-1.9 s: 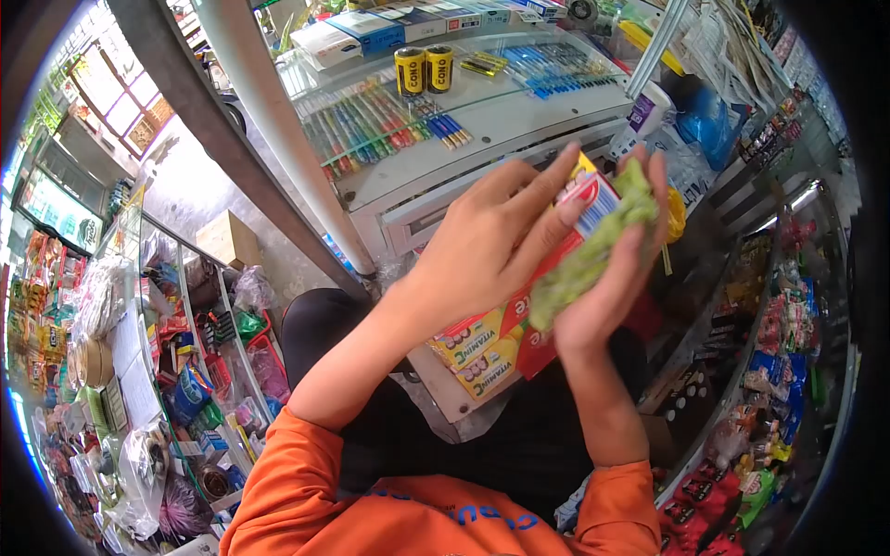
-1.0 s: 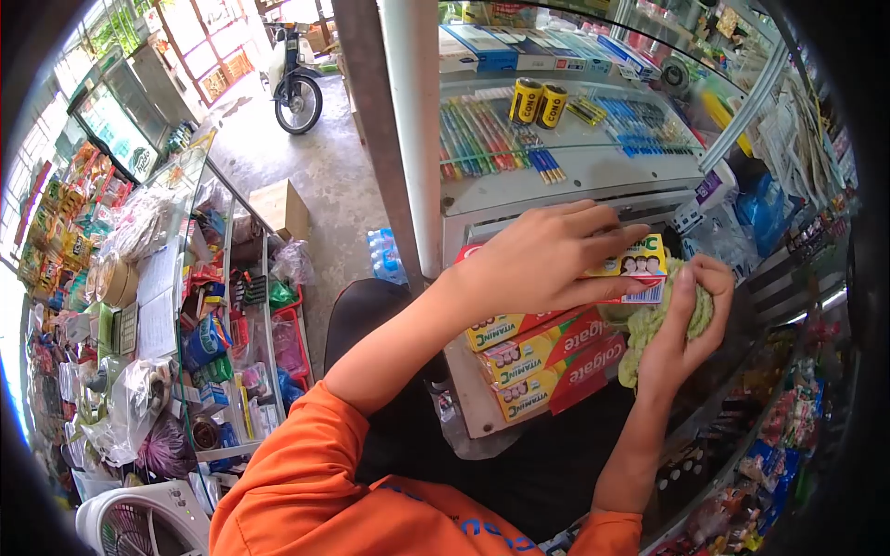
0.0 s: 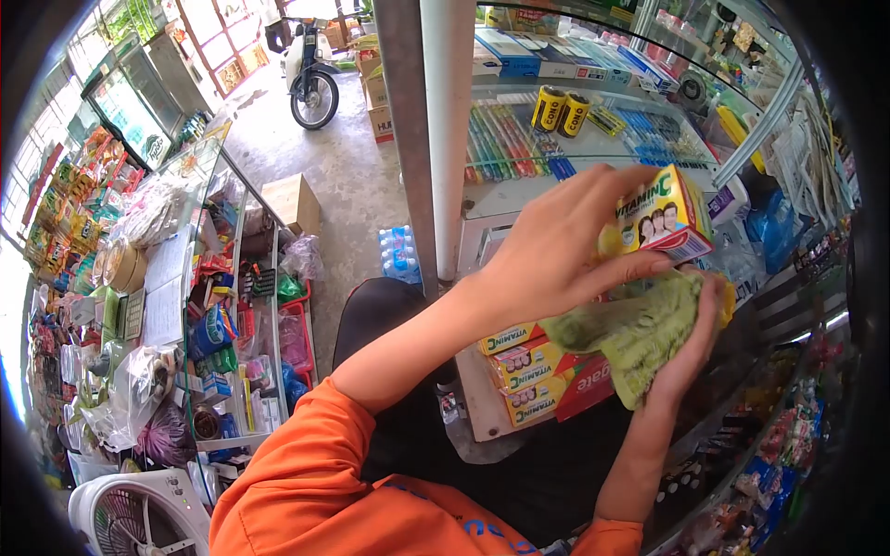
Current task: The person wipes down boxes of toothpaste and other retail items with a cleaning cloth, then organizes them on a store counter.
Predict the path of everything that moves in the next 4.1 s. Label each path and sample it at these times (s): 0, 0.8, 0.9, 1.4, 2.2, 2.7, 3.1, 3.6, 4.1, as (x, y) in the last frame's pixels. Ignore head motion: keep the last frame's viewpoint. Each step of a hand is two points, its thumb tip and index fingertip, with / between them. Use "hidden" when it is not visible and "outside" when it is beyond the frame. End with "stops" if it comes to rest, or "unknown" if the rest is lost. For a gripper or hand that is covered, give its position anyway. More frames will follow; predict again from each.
green cleaning cloth: (637, 328) (668, 340) (671, 339) (659, 342) (634, 343) (641, 339) (585, 332) stops
red and yellow Colgate toothpaste box: (619, 229) (637, 289) (646, 290) (603, 295) (561, 307) (571, 316) (573, 302) (783, 182) (666, 29)
left hand: (655, 272)/(644, 170) (621, 233)/(680, 237) (606, 178)/(668, 248) (610, 325)/(608, 266) (562, 340)/(584, 272) (562, 359)/(594, 271) (563, 341)/(589, 258) (589, 295)/(586, 179) (588, 315)/(609, 237)
right hand: (713, 286)/(692, 281) (716, 275)/(689, 252) (719, 276)/(696, 254) (705, 291)/(702, 277) (656, 284)/(666, 304) (641, 278)/(651, 280) (639, 329)/(647, 254) (844, 288)/(845, 269) (688, 23)/(682, 19)

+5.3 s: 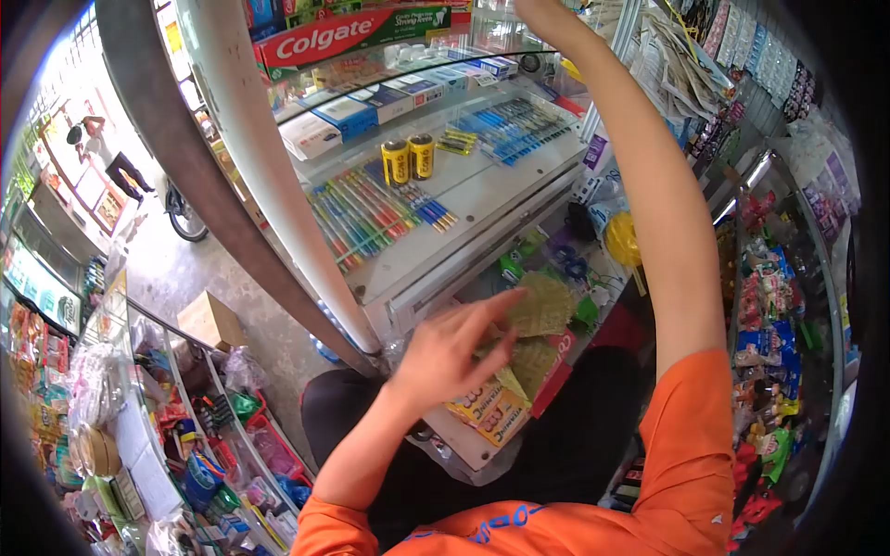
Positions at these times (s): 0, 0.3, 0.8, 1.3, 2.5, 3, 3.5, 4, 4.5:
green cleaning cloth: (531, 328) (531, 328) (582, 245) (595, 252) (574, 252) (625, 265) (602, 299) (519, 362) (535, 259)
red and yellow Colgate toothpaste box: (436, 394) (436, 394) (436, 394) (513, 341) (472, 339) (582, 314) (588, 284) (514, 250) (528, 311)
left hand: (508, 336)/(518, 292) (466, 302)/(468, 285) (496, 389)/(485, 363) (507, 362)/(489, 339) (470, 351)/(456, 314) (579, 310)/(546, 234) (584, 263)/(562, 190) (522, 247)/(481, 172) (548, 286)/(542, 215)
right hand: outside (537, 276)/(533, 224) (609, 217)/(611, 204) (615, 218)/(610, 215) (612, 218)/(617, 202) (650, 245)/(658, 187) (625, 298)/(639, 225) (545, 337)/(554, 258) (621, 258)/(581, 212)

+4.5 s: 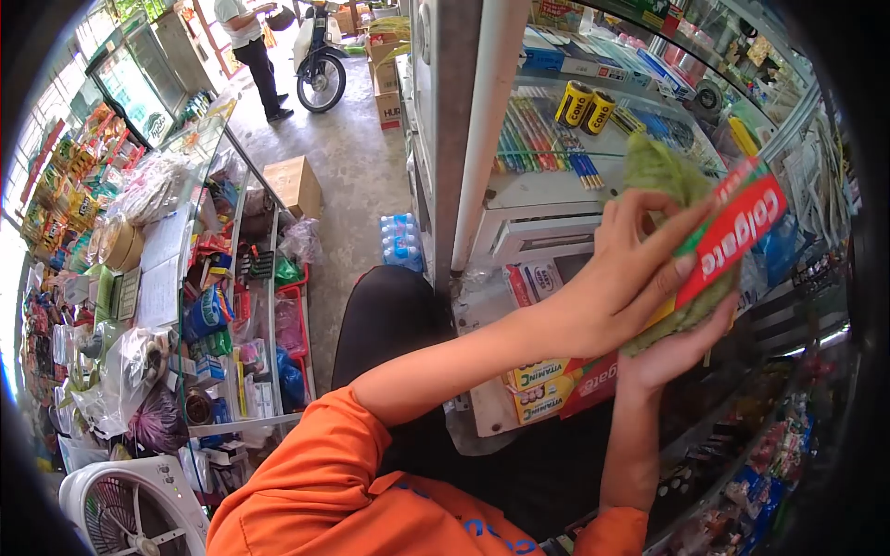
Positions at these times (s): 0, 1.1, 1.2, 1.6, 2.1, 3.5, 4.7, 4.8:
green cleaning cloth: (674, 250) (593, 319) (625, 326) (681, 318) (725, 285) (700, 309) (657, 328) (690, 321)
red and yellow Colgate toothpaste box: (698, 261) (649, 171) (688, 222) (701, 267) (706, 296) (696, 256) (686, 264) (703, 285)
left hand: (684, 275)/(705, 209) (634, 206)/(608, 101) (663, 244)/(661, 144) (683, 296)/(697, 209) (688, 322)/(709, 234) (678, 300)/(672, 198) (676, 272)/(668, 198) (691, 307)/(702, 226)
right hand: (737, 298)/(719, 240) (611, 331)/(641, 260) (648, 325)/(678, 257) (740, 326)/(746, 256) (776, 332)/(789, 275) (735, 328)/(769, 266) (694, 343)/(720, 277) (741, 333)/(754, 274)

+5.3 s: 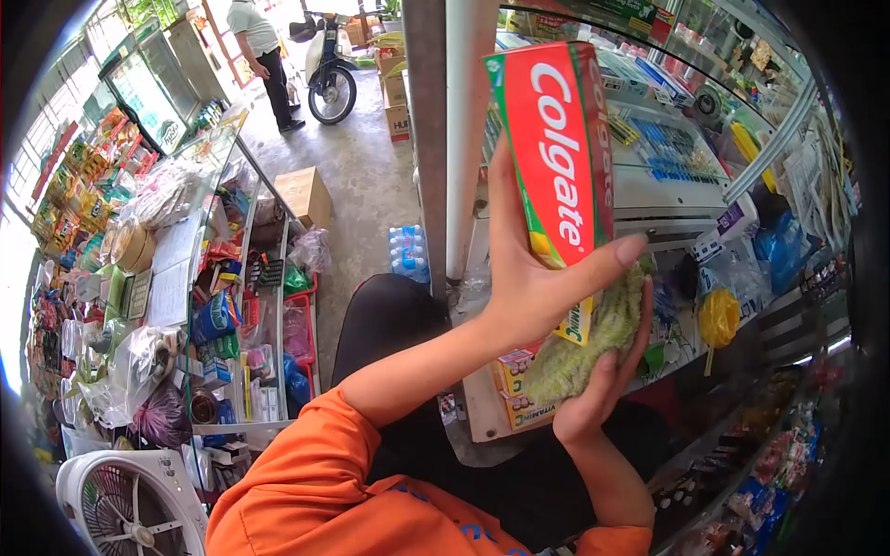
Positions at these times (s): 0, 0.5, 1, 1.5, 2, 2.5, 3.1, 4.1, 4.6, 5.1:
green cleaning cloth: (591, 345) (572, 379) (686, 329) (682, 334) (626, 312) (626, 312) (626, 312) (666, 293) (657, 296) (610, 310)
red and yellow Colgate toothpaste box: (559, 188) (600, 244) (664, 293) (637, 325) (664, 314) (802, 133) outside hidden hidden hidden
red and yellow Colgate toothpaste box: (535, 373) (535, 373) (535, 373) (535, 373) (535, 373) (535, 373) (535, 373) (535, 373) (575, 359) (547, 357)
left hand: (636, 257)/(533, 124) (627, 332)/(584, 222) (644, 362)/(640, 235) (599, 356)/(653, 275) (605, 342)/(681, 265) (636, 312)/(678, 261) (606, 328)/(638, 259) (573, 361)/(573, 334) (576, 386)/(582, 327) (558, 412)/(590, 366)
right hand: (615, 353)/(643, 279) (629, 319)/(600, 287) (726, 289)/(705, 259) (713, 305)/(723, 285) (734, 339)/(760, 249) (842, 203)/(843, 190) outside (698, 283)/(694, 276) (699, 296)/(699, 284) (611, 335)/(626, 314)

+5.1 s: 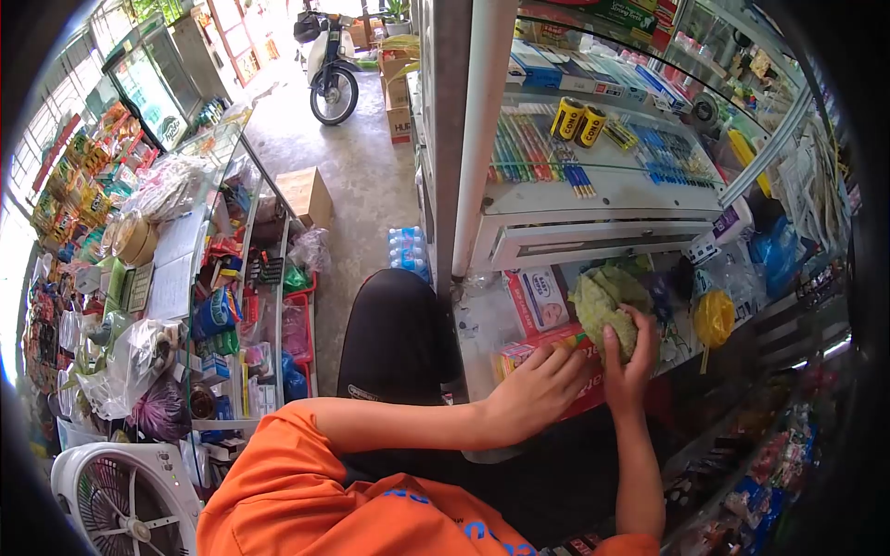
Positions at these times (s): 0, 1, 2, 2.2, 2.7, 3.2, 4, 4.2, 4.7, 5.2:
green cleaning cloth: (609, 306) (622, 311) (629, 306) (641, 302) (687, 330) (730, 320) (635, 306) (727, 243) (658, 275) (586, 324)
red and yellow Colgate toothpaste box: (549, 350) (576, 354) (557, 304) (573, 304) (683, 254) (701, 276) (640, 217) (668, 263) (652, 207) (619, 185)
left hand: (559, 405)/(590, 359) (570, 392)/(577, 373) (561, 324)/(565, 285) (574, 317)/(573, 280) (658, 296)/(660, 211) (694, 302)/(699, 224) (621, 231)/(623, 193) (648, 279)/(657, 233) (645, 249)/(629, 180) (591, 203)/(578, 133)
right hand: (610, 330)/(625, 309) (616, 333)/(632, 314) (630, 327)/(645, 310) (657, 316)/(667, 296) (705, 338)/(722, 281) (733, 295)/(763, 271) (631, 292)/(665, 260) (754, 211)/(751, 175) (645, 262)/(693, 230) (576, 314)/(624, 277)

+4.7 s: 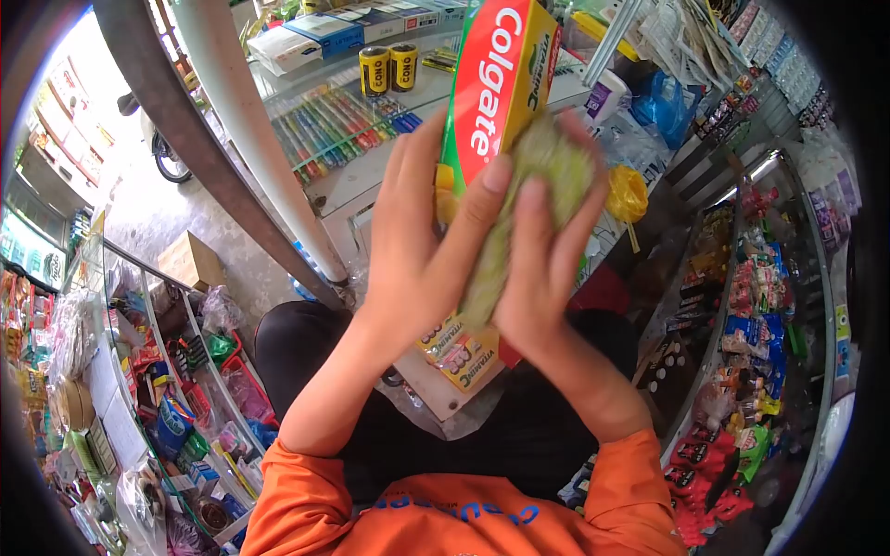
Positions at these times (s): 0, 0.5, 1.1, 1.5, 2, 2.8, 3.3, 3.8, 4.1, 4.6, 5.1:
green cleaning cloth: (531, 202) (473, 290) (536, 240) (505, 243) (567, 107) (510, 216) (585, 168) (490, 331) (517, 331) (588, 273) (605, 285)
red and yellow Colgate toothpaste box: (489, 125) (436, 120) (494, 144) (443, 143) (505, 165) (441, 137) (520, 178) (358, 155) (382, 276) (464, 165) (507, 230)
left hand: (503, 178)/(454, 106) (410, 158)/(367, 84) (431, 154)/(461, 122) (402, 171)/(414, 118) (523, 222)/(457, 102) (384, 152)/(444, 108) (535, 231)/(508, 138) (338, 181)/(315, 119) (494, 252)/(431, 189) (488, 212)/(431, 146) (523, 253)/(499, 182)
right hand: (508, 194)/(557, 129) (457, 283)/(493, 218) (521, 228)/(559, 136) (487, 234)/(512, 157) (534, 152)/(626, 57) (491, 200)/(518, 132) (621, 144)/(630, 98) (533, 266)/(524, 220) (562, 264)/(538, 211) (645, 283)/(655, 204) (592, 286)/(584, 195)

